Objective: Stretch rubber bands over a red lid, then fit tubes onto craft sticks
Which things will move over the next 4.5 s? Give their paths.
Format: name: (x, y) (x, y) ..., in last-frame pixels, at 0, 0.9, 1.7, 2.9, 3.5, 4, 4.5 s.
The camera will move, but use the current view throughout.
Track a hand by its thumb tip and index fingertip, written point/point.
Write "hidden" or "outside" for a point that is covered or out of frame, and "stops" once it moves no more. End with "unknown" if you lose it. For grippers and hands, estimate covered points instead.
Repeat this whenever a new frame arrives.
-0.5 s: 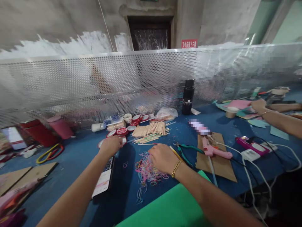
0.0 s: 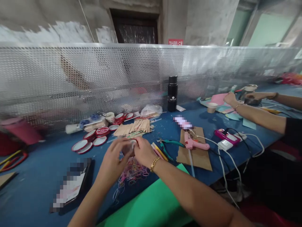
red lid with white inside: (129, 148) (121, 150) (123, 157) hidden (118, 151) (120, 153) (118, 162)
small rubber band: hidden hidden (127, 149) (122, 150) (121, 155) hidden hidden
left hand: (131, 151)/(131, 148) (119, 148)/(123, 145) (127, 152)/(128, 155) unknown
right hand: (134, 142)/(131, 141) (127, 163)/(129, 163) (127, 151)/(128, 152) (124, 153)/(125, 153) (122, 158)/(123, 158) (127, 154)/(129, 156) (128, 153)/(129, 154)

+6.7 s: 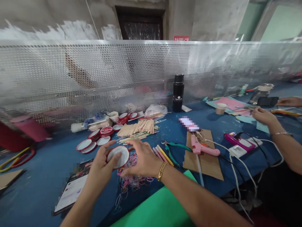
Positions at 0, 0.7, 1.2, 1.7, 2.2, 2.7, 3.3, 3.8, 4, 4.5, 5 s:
red lid with white inside: (118, 157) (124, 159) (125, 159) (124, 158) (122, 156) (125, 158) (129, 152) (130, 158) (133, 161) (131, 163) (129, 170)
left hand: (122, 151)/(117, 143) (127, 151)/(123, 150) (128, 151)/(126, 151) (129, 151)/(126, 149) (123, 148)/(121, 148) (124, 151)/(122, 145) (133, 145)/(134, 141) (126, 149)/(129, 149) (129, 151)/(131, 152) (128, 152)/(129, 154) (131, 154)/(130, 159)
right hand: (119, 176)/(125, 143) (120, 176)/(123, 149) (122, 178)/(125, 148) (121, 171)/(124, 147) (119, 165)/(126, 151) (130, 150)/(126, 148) (135, 147)/(133, 143) (134, 150)/(131, 150) (133, 150)/(130, 153) (134, 152)/(131, 153) (132, 155)/(135, 156)

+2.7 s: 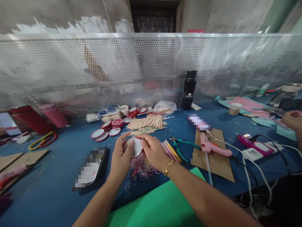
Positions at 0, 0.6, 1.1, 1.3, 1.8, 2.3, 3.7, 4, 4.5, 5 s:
red lid with white inside: (134, 148) (139, 142) (139, 148) (142, 151) (140, 152) (138, 159) (135, 147) (134, 144) (136, 143) (135, 142)
left hand: (134, 141)/(132, 135) (142, 136)/(144, 133) (136, 139)/(138, 140) (138, 141)/(140, 142) (138, 142)/(138, 144) (141, 144)/(140, 149) (134, 139)/(137, 138) (132, 136)/(133, 135) (140, 139)/(136, 135) (138, 140)/(135, 133)
right hand: (140, 140)/(136, 138) (145, 139)/(143, 134) (143, 141)/(140, 140) (143, 141)/(139, 143) (143, 143)/(140, 143) (141, 145)/(144, 147) (139, 152)/(134, 140) (144, 143)/(141, 133) (152, 147)/(149, 148) (151, 146)/(148, 147)

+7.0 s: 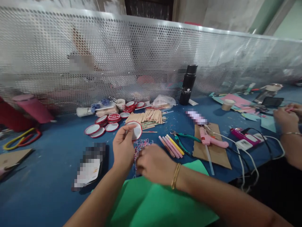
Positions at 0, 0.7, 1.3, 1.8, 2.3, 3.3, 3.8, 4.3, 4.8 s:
red lid with white inside: (134, 131) (145, 140) (148, 142) (142, 144) (145, 147) stops
left hand: (135, 129)/(137, 128) (144, 137)/(143, 129) (145, 138)/(147, 133) (143, 138)/(144, 134) (145, 142)/(147, 137) (101, 161)/(99, 157) unknown
right hand: (138, 169)/(141, 167) (151, 132)/(148, 138) (151, 133)/(149, 136) (156, 140)/(151, 139) (155, 141)/(155, 142) stops

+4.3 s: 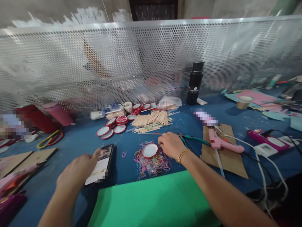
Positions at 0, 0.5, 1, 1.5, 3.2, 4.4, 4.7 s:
red lid with white inside: (150, 151) (150, 151) (150, 149) (144, 140) (143, 140) (146, 150) (146, 150)
left hand: (103, 152)/(94, 166) (112, 146)/(108, 144) (153, 156)/(149, 145) (147, 147)/(144, 130) (144, 140)/(145, 144) stops
right hand: (162, 144)/(160, 147) (161, 143)/(160, 146) (160, 140)/(159, 141) (162, 141)/(158, 140) (151, 142)/(145, 131) (145, 168)/(143, 139) (144, 168)/(143, 139)

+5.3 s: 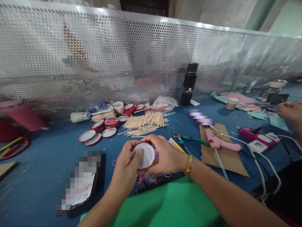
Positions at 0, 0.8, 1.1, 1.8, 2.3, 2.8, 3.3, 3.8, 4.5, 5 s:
red lid with white inside: (143, 156) (135, 149) (134, 148) (135, 147) (139, 149) (140, 149) (141, 149) (143, 150) (140, 149) (138, 148)
left hand: (143, 147)/(142, 147) (135, 142)/(133, 140) (133, 142)/(132, 138) (135, 142)/(135, 135) (137, 144)/(138, 138) (139, 145)/(139, 139) (142, 145)/(141, 139) (142, 148)/(144, 141) (139, 145)/(141, 137) (138, 144)/(139, 134)
right hand: (144, 177)/(140, 144) (151, 143)/(151, 142) (145, 164)/(143, 159) (147, 156)/(142, 136) (145, 160)/(139, 139) (146, 158)/(139, 142) (152, 142)/(148, 136) (157, 142)/(154, 142) (155, 149)/(153, 150) (155, 148)/(152, 148)

